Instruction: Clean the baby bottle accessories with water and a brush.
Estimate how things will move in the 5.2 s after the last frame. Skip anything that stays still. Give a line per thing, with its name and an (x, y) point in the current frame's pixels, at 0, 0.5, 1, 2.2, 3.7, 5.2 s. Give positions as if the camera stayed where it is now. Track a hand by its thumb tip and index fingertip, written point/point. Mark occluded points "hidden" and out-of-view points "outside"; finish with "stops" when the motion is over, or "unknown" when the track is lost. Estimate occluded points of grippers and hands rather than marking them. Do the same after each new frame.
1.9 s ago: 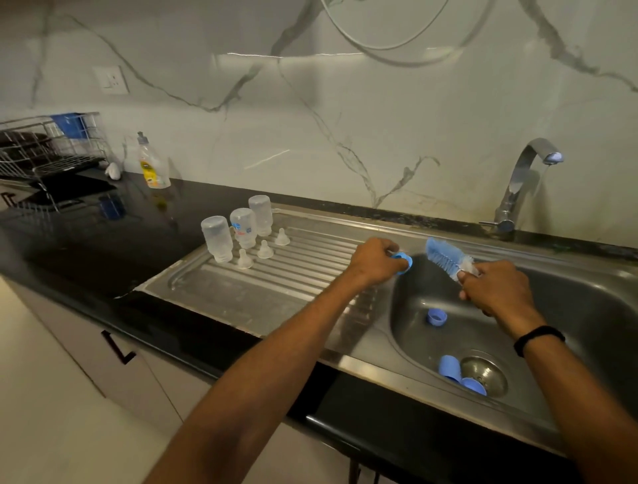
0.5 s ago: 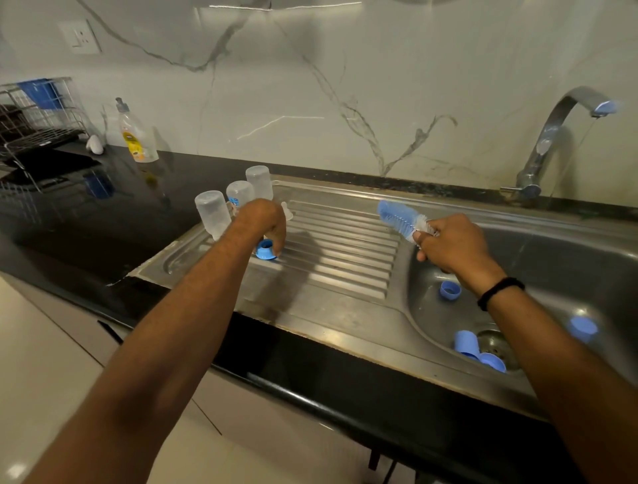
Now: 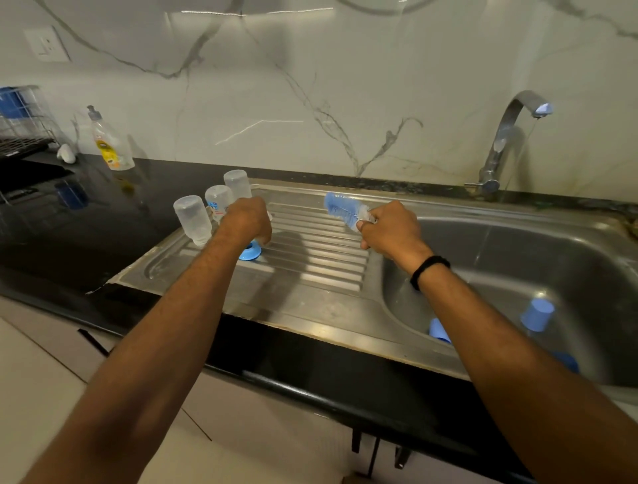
blue bottle brush: (348, 210) (369, 210) (474, 258) (501, 243) (497, 237) (509, 245)
periwinkle bottle collar ring: (464, 346) (464, 346) (464, 346) (467, 246) (479, 230) (481, 236)
left hand: (263, 245)/(254, 224) (336, 222)/(318, 217) (450, 294)/(437, 290) (472, 235)/(457, 243) (486, 234)/(492, 238) (492, 234)/(483, 240)
right hand: (362, 222)/(363, 228) (387, 221)/(388, 235) (486, 274)/(495, 270) (510, 251)/(521, 256) (507, 246)/(511, 249) (529, 251)/(517, 254)

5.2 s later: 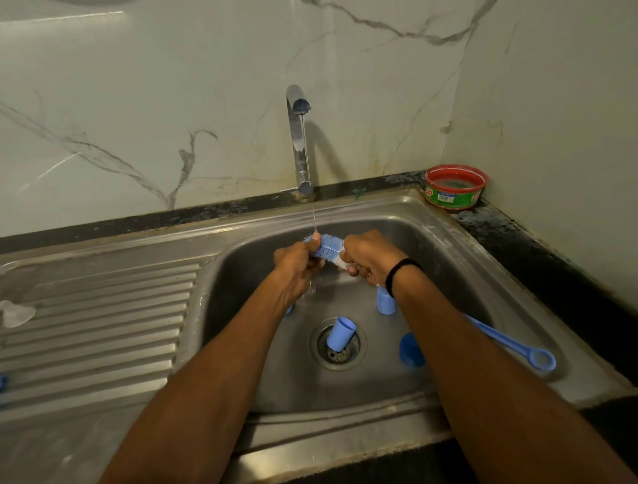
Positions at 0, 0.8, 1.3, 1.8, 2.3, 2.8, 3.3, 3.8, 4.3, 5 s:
blue bottle brush: (331, 250) (330, 236) (329, 237) (329, 242) (322, 241) (332, 243) (330, 237) (330, 263) (301, 269) (155, 264)
periwinkle bottle collar ring: (311, 242) (314, 237) (311, 236) (316, 240) (308, 239) (321, 242) (287, 243) (308, 248) (276, 271) (131, 304)
left hand: (320, 237)/(315, 245) (325, 248)/(314, 235) (315, 242)/(306, 232) (314, 231)/(310, 240) (313, 230)/(311, 241) (316, 230)/(317, 240) (289, 235)/(285, 241) (316, 253)/(299, 243) (285, 283)/(272, 278) (131, 310)/(120, 303)
right hand: (349, 250)/(341, 256) (349, 245)/(350, 253) (344, 242)/(346, 252) (341, 246)/(346, 251) (342, 247)/(343, 250) (345, 246)/(344, 255) (354, 239)/(352, 250) (343, 258)/(345, 274) (303, 273)/(328, 264) (176, 279)/(191, 275)

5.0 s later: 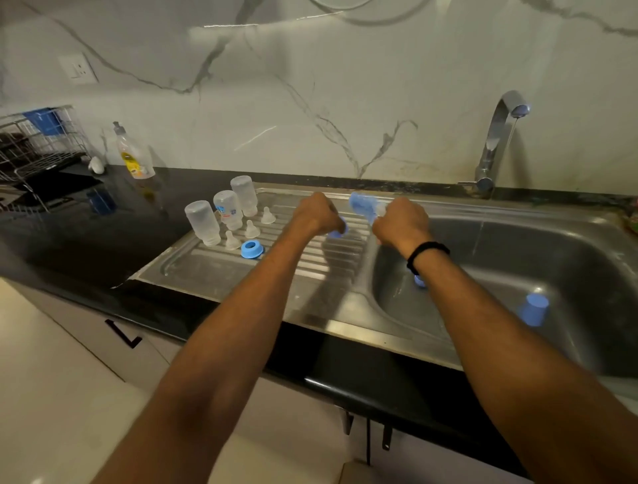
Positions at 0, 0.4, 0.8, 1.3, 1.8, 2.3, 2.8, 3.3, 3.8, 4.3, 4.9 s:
blue bottle brush: (367, 207) (308, 199) (298, 205) (304, 206) (426, 226) (465, 244) (497, 232) (481, 231) (471, 243) (477, 241) (469, 236)
periwinkle bottle collar ring: (337, 230) (274, 228) (274, 235) stops
periwinkle bottle collar ring: (420, 280) (420, 280) (420, 280) (420, 280) (420, 280) (438, 267) (460, 252) (450, 244) (454, 240) (464, 242) (455, 233)
left hand: (340, 232)/(333, 226) (276, 230)/(266, 218) (274, 237)/(265, 223) (282, 220)/(273, 214) (410, 247)/(403, 235) (432, 288)/(426, 275) (478, 258)/(466, 253) (461, 241)/(452, 238) (451, 230)/(454, 232) (471, 235)/(468, 240) (464, 230)/(454, 237)
right hand: (377, 220)/(384, 222) (316, 208)/(319, 207) (305, 209)/(307, 208) (308, 211)/(313, 210) (431, 234)/(447, 234) (476, 259)/(480, 254) (506, 244)/(514, 246) (491, 242)/(496, 248) (482, 251)/(490, 251) (481, 246)/(495, 244) (472, 238)/(482, 246)

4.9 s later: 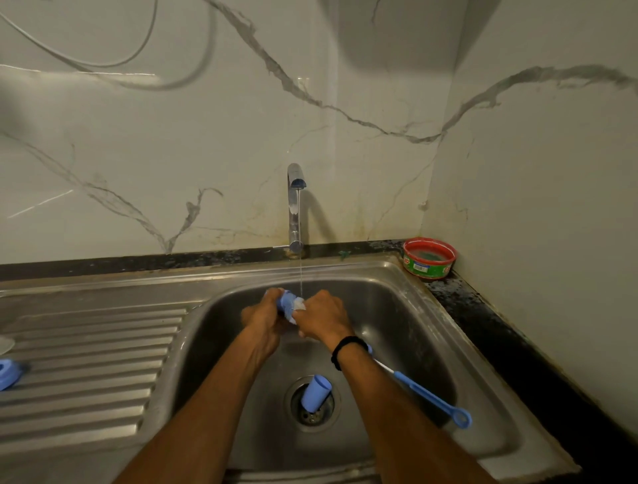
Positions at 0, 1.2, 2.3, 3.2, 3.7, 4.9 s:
blue bottle brush: (291, 305) (292, 312) (306, 294) (306, 297) (296, 300) (300, 294)
periwinkle bottle collar ring: (282, 300) (275, 304) (289, 286) (292, 292) (282, 292) (284, 289)
left hand: (287, 298)/(281, 305) (290, 298)/(292, 305) (297, 282)/(303, 288) (298, 288)/(303, 296) (289, 287)/(292, 294) (294, 284)/(298, 293)
right hand: (294, 307)/(307, 311) (297, 313)/(312, 307) (304, 294)/(315, 303) (303, 297)/(317, 301) (298, 303)/(310, 305) (298, 294)/(312, 301)

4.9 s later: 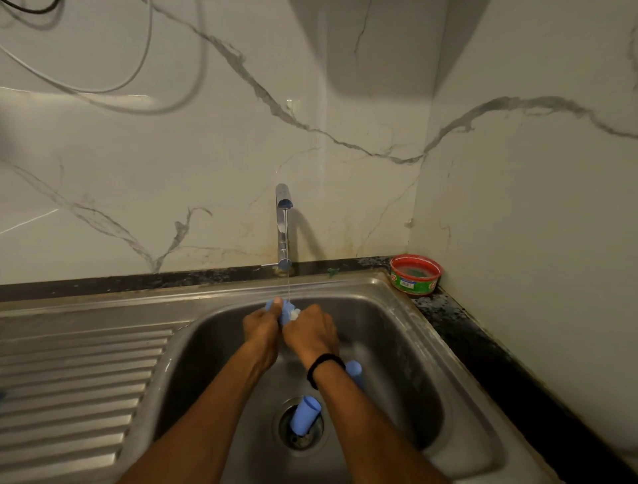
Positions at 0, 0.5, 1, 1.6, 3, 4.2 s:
periwinkle bottle collar ring: (273, 307) (274, 312) (271, 315) (286, 312) (279, 299) (272, 301)
left hand: (283, 303)/(287, 312) (280, 304)/(281, 315) (285, 323)/(279, 310) (283, 306)/(289, 300) (284, 295)/(289, 303) (276, 293)/(276, 304)
right hand: (287, 313)/(301, 319) (288, 323)/(306, 318) (307, 325)/(327, 316) (306, 324)/(324, 316) (293, 311)/(302, 317) (295, 314)/(312, 310)

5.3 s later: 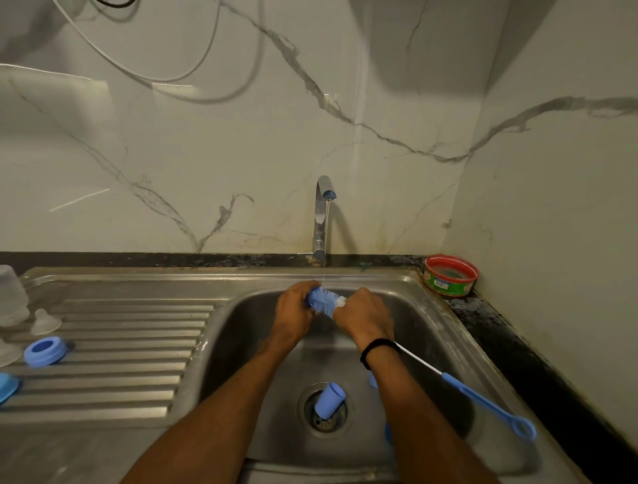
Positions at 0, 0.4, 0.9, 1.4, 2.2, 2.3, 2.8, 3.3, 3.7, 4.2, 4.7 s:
blue bottle brush: (327, 301) (330, 299) (333, 297) (336, 306) (330, 322) (314, 318) (259, 311) (200, 295) (155, 284) (154, 294) (177, 288)
periwinkle bottle collar ring: (313, 297) (319, 296) (325, 295) (325, 298) (286, 313) (278, 311) (233, 313) (148, 305) (95, 309) (92, 321) (72, 321)
left hand: (312, 303)/(314, 284) (314, 301)/(322, 284) (327, 300)/(327, 285) (328, 312)/(329, 299) (293, 326)/(283, 307) (292, 323)/(270, 299) (240, 322)/(230, 308) (150, 319)/(139, 302) (75, 328)/(74, 308) (86, 332)/(76, 311) (147, 309)/(128, 290)
right hand: (334, 310)/(352, 302) (334, 307)/(351, 300) (331, 303)/(346, 301) (338, 316)/(358, 313) (343, 331)/(352, 334) (326, 328)/(340, 323) (272, 330)/(278, 320) (217, 313)/(224, 310) (173, 299)/(179, 301) (168, 308)/(177, 308) (197, 308)/(201, 307)

